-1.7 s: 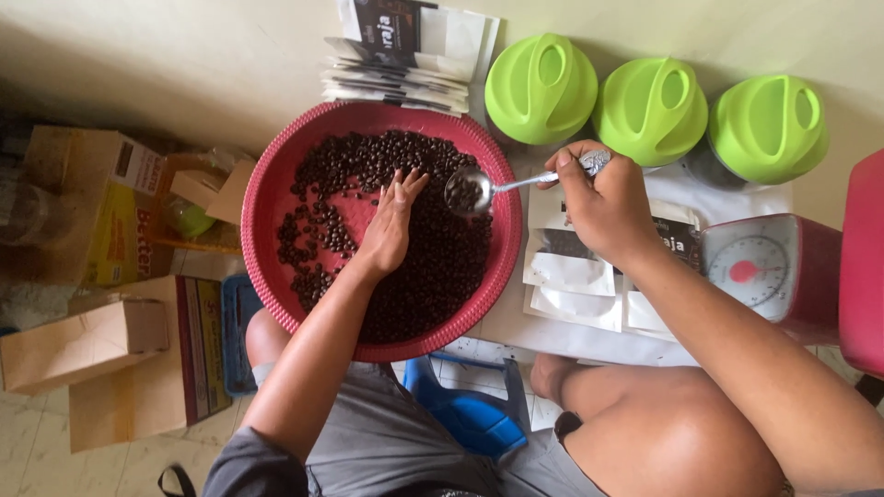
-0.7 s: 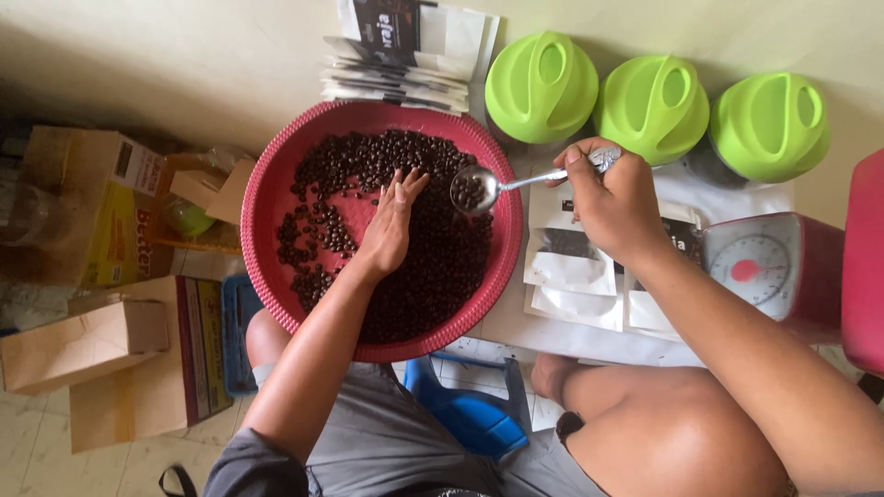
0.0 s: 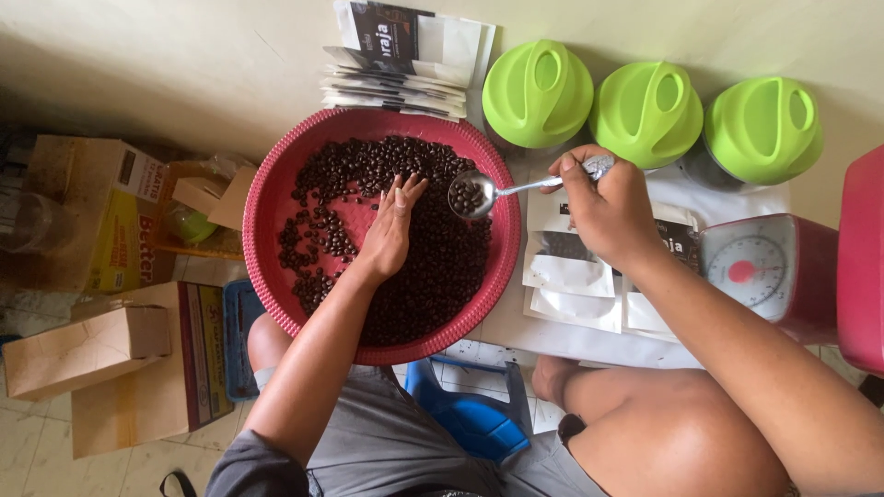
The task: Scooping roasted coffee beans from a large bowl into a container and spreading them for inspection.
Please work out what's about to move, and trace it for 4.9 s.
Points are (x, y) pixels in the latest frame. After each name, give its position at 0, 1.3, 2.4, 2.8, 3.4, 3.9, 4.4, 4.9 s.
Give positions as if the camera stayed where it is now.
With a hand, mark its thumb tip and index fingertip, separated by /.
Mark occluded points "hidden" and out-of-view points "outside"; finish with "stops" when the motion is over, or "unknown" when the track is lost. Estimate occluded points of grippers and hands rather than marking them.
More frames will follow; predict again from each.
metal spoon: (508, 191) (514, 176) (521, 172) (519, 174) (576, 181) (671, 188) outside outside
left hand: (398, 194)/(426, 181) (401, 195)/(428, 183) (403, 197)/(427, 185) (409, 200)/(426, 186) (431, 211)/(434, 187) (463, 214)/(473, 189) (513, 222)/(517, 198) (523, 222)/(528, 203)
right hand: (570, 162)/(549, 179) (580, 148)/(558, 164) (593, 142)/(569, 156) (591, 141)/(567, 157) (661, 152)/(634, 171) (792, 168)/(753, 184) outside outside

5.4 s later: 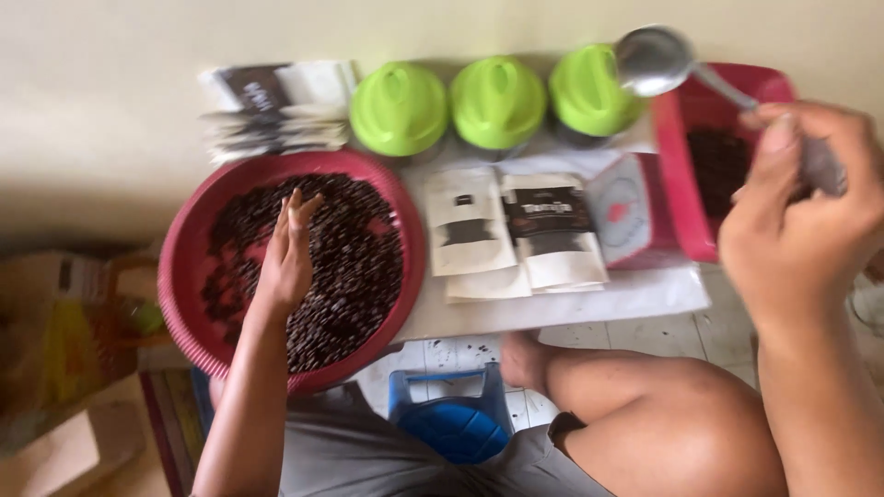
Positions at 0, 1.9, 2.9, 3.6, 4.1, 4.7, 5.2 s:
metal spoon: (710, 79) (356, 207) (367, 208) (364, 201) (378, 193) stops
left hand: (298, 216)/(319, 202) (241, 219)/(260, 193) (288, 230)/(299, 217) stops
right hand: (779, 131)/(764, 123) (383, 175)/(381, 189) (399, 168)/(397, 185) (399, 162)/(395, 177) (418, 155)/(411, 172) stops

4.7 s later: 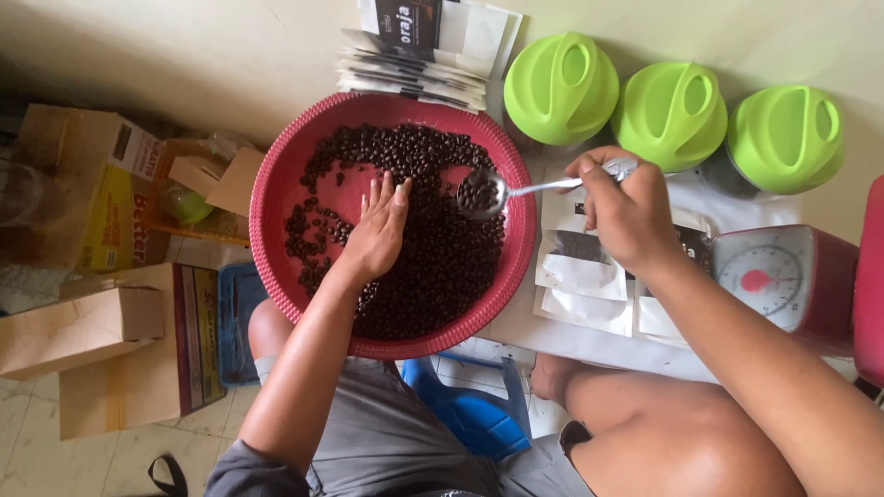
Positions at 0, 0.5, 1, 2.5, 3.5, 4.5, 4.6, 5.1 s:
metal spoon: (521, 191) (523, 186) (523, 192) (530, 192) (530, 190) (583, 195) (596, 194) (687, 222)
left hand: (401, 190)/(406, 175) (402, 191)/(406, 177) (400, 190)/(407, 178) (382, 189)/(393, 175) (345, 207)/(391, 191) (445, 229)/(454, 199) (458, 237)/(461, 204) (497, 254)/(494, 220)
right hand: (591, 161)/(568, 174) (592, 164)/(570, 176) (595, 165)/(574, 178) (598, 169)/(574, 181) (595, 162)/(575, 178) (679, 155)/(651, 173) (697, 158)/(666, 176) (819, 201)/(782, 218)

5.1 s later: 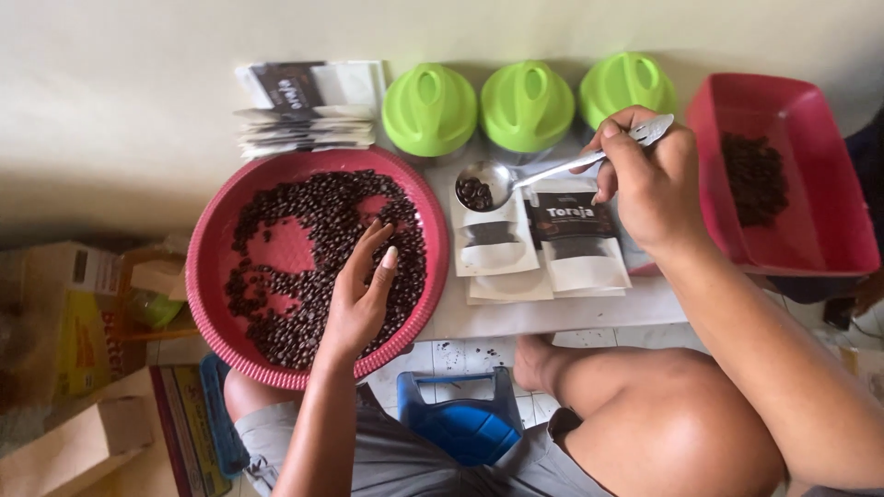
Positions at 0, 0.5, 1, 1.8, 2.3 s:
metal spoon: (533, 177) (778, 143) (842, 150) (637, 68) (434, 218)
left hand: (397, 250)/(395, 224) (435, 253)/(433, 225) (447, 244)/(443, 217) (332, 250)/(331, 226) (290, 267)/(287, 245)
right hand: (612, 130)/(598, 151) outside outside (705, 102)/(700, 96) (451, 186)/(454, 186)

